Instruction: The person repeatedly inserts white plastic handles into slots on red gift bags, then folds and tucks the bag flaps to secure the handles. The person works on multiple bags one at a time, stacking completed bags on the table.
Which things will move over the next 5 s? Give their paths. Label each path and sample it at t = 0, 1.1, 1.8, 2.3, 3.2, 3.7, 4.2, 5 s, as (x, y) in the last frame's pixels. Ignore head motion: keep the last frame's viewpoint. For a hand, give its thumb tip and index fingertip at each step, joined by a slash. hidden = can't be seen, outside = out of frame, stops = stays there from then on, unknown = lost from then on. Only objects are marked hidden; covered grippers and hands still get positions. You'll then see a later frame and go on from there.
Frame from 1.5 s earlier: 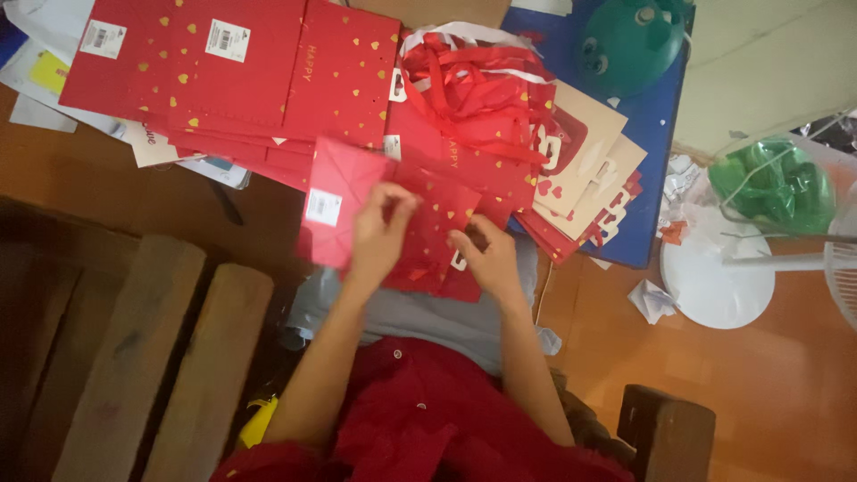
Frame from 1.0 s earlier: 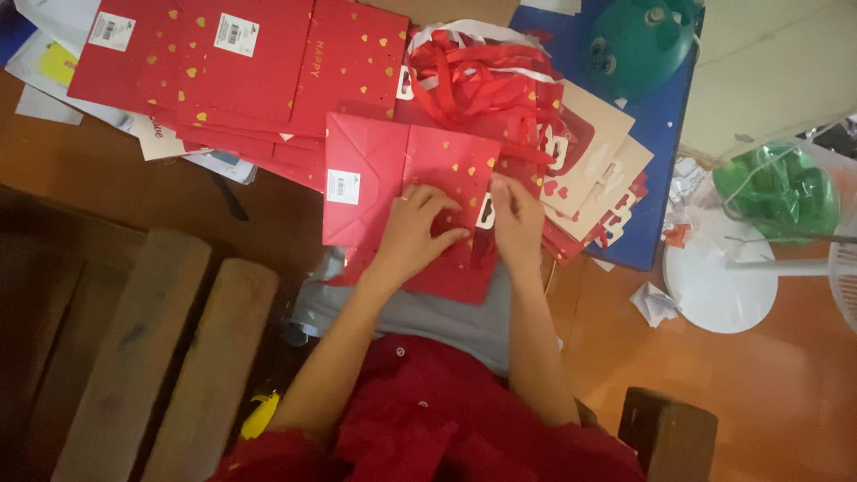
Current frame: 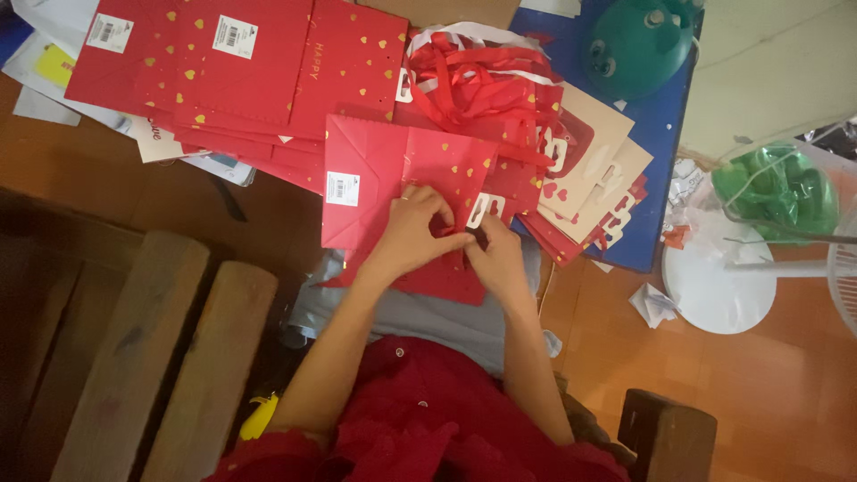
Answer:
red ribbon handle: hidden (472, 225) (506, 221) (493, 221) (502, 227) (493, 225) (486, 230) (495, 223)
left hand: (467, 242)/(444, 225) (453, 227)/(444, 225) (453, 228)/(445, 225) (454, 228)/(446, 223) (455, 226)/(445, 222) (455, 225)/(447, 221) (457, 230)/(449, 221) (449, 231)/(449, 223)
right hand: (464, 235)/(467, 217) (463, 234)/(468, 218) (462, 232)/(465, 224) (460, 231)/(466, 221) (480, 217)/(485, 212) (475, 217)/(479, 214) (466, 227)/(470, 222) (470, 229)/(469, 221)

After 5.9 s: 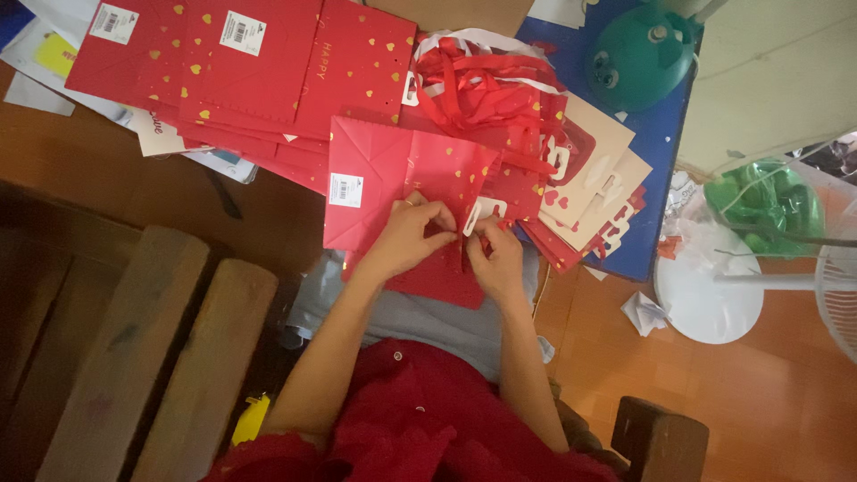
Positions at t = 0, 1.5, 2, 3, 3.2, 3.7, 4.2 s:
red gift bag with gold hearts: (407, 194) (409, 190) (411, 190) (338, 71) (299, 71) stops
red gift bag with gold hearts: (434, 281) (434, 281) (434, 281) (434, 281) (434, 281) (427, 242) (409, 218)
left hand: (451, 238)/(448, 229) (452, 234)/(449, 215) (452, 230)/(449, 211) (443, 228)/(440, 221) (433, 226)/(431, 218) (458, 239)/(458, 228) (461, 222)/(451, 205)
right hand: (472, 236)/(469, 229) (527, 147)/(523, 132) (520, 180)/(541, 145) (453, 116)/(463, 74) (446, 155)/(447, 128) (494, 251)/(508, 231) (479, 231)/(475, 226)

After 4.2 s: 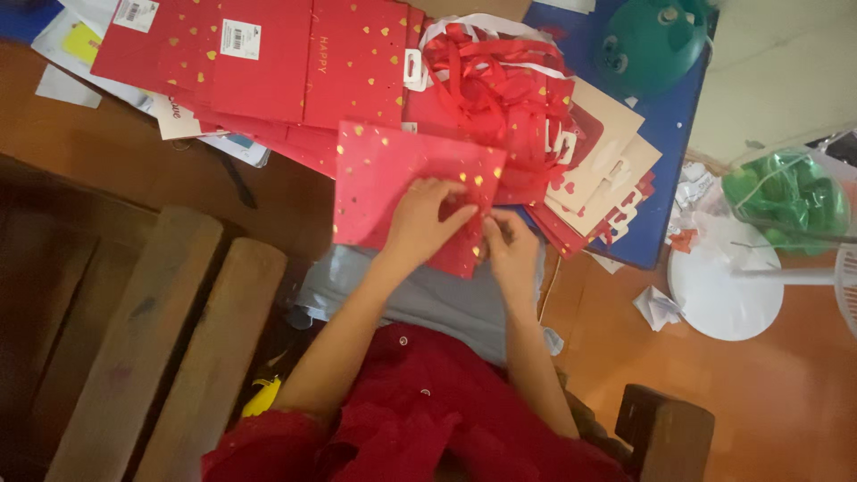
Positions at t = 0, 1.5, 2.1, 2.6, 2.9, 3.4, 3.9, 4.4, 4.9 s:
red gift bag with gold hearts: (414, 198) (402, 184) (399, 185) (398, 185) (399, 186) (398, 186) (398, 188) (396, 191) (393, 195)
left hand: (469, 209)/(458, 193) (474, 204)/(465, 190) (463, 196)/(458, 193) (455, 191)/(453, 186) (452, 192)/(452, 189) (459, 191)/(455, 189) (461, 193)/(455, 188) (461, 200)/(458, 194) (434, 185)/(431, 184)
right hand: (487, 220)/(483, 215) (453, 229)/(478, 184) (417, 260)/(439, 204) (430, 245)/(449, 194) (426, 256)/(444, 198) (439, 233)/(466, 175) (425, 243)/(463, 178) (482, 185)/(473, 167) (471, 191)/(461, 184)

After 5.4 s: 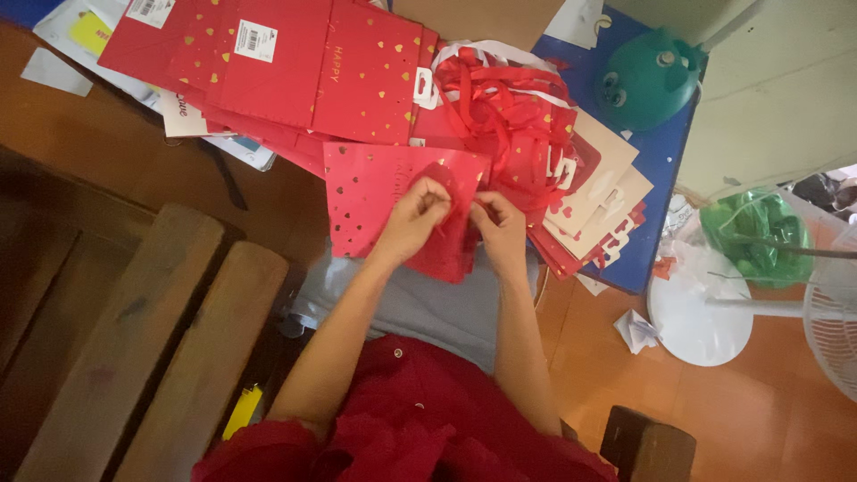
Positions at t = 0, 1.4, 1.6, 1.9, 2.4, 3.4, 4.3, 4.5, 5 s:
red ribbon handle: (439, 222) (441, 211) (442, 210) (441, 208) (442, 204) (441, 201) (434, 197) stops
left hand: (446, 202)/(446, 201) (449, 193)/(443, 192) (457, 197)/(450, 193) (448, 192)/(442, 191) (450, 190)/(442, 188) (461, 200)/(452, 193) (446, 185)/(439, 185) (444, 184)/(437, 184) (437, 180)/(431, 178)

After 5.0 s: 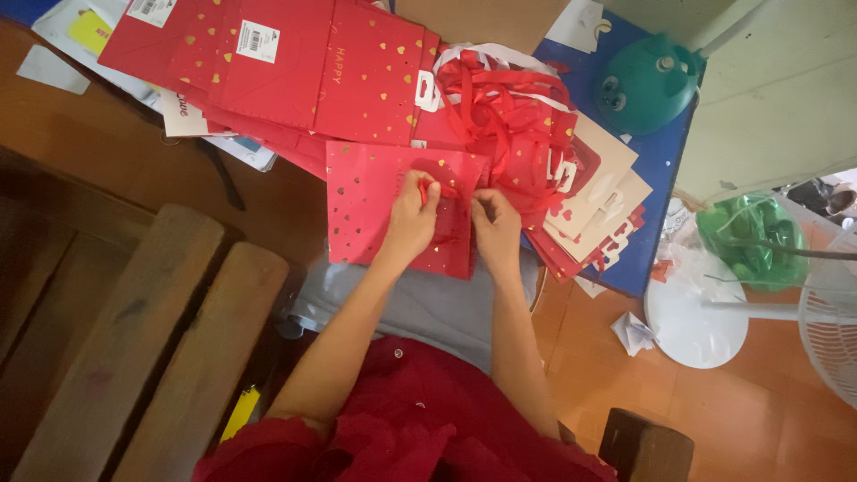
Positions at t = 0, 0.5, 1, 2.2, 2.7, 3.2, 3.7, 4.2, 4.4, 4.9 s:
red gift bag with gold hearts: (404, 208) (405, 211) (407, 212) (423, 189) stops
red ribbon handle: (434, 193) (429, 195) (450, 233) (442, 290) stops
left hand: (437, 182)/(430, 180) (440, 182)/(439, 179) (462, 205)/(460, 214) (464, 238)/(458, 231) (465, 245)/(459, 235) (461, 242)/(453, 235) (471, 249)/(447, 238) (464, 242)/(448, 237) (459, 229)/(447, 228) (458, 230)/(448, 230)
right hand: (474, 201)/(471, 199) (480, 197)/(477, 201) (482, 194)/(480, 196) (503, 206)/(497, 198) (496, 209)/(493, 200) (481, 244)/(478, 228) (475, 250)/(474, 237) (481, 236)/(484, 230) (500, 225)/(501, 221) (467, 239)/(470, 230)

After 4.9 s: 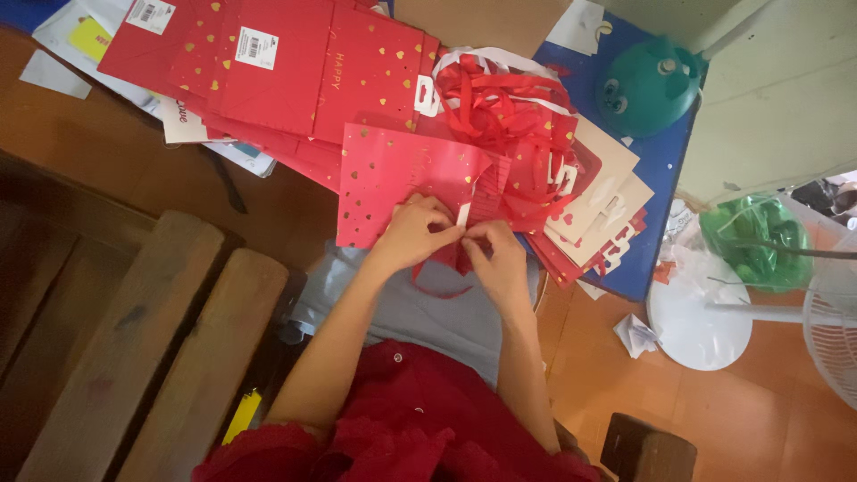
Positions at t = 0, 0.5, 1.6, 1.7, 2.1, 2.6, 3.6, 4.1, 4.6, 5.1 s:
red ribbon handle: (439, 291) (445, 279) (458, 263) (458, 262) (459, 265) (463, 258) (465, 251) (469, 245) (469, 242) (472, 236)
right hand: (468, 242)/(471, 233) (464, 240)/(472, 227) (494, 227)/(492, 229) (494, 227)/(493, 228) (467, 246)/(469, 236) (475, 238)/(482, 226) (477, 236)/(477, 232) (483, 230)/(487, 228) (478, 230)/(476, 232) (485, 228)/(476, 232)

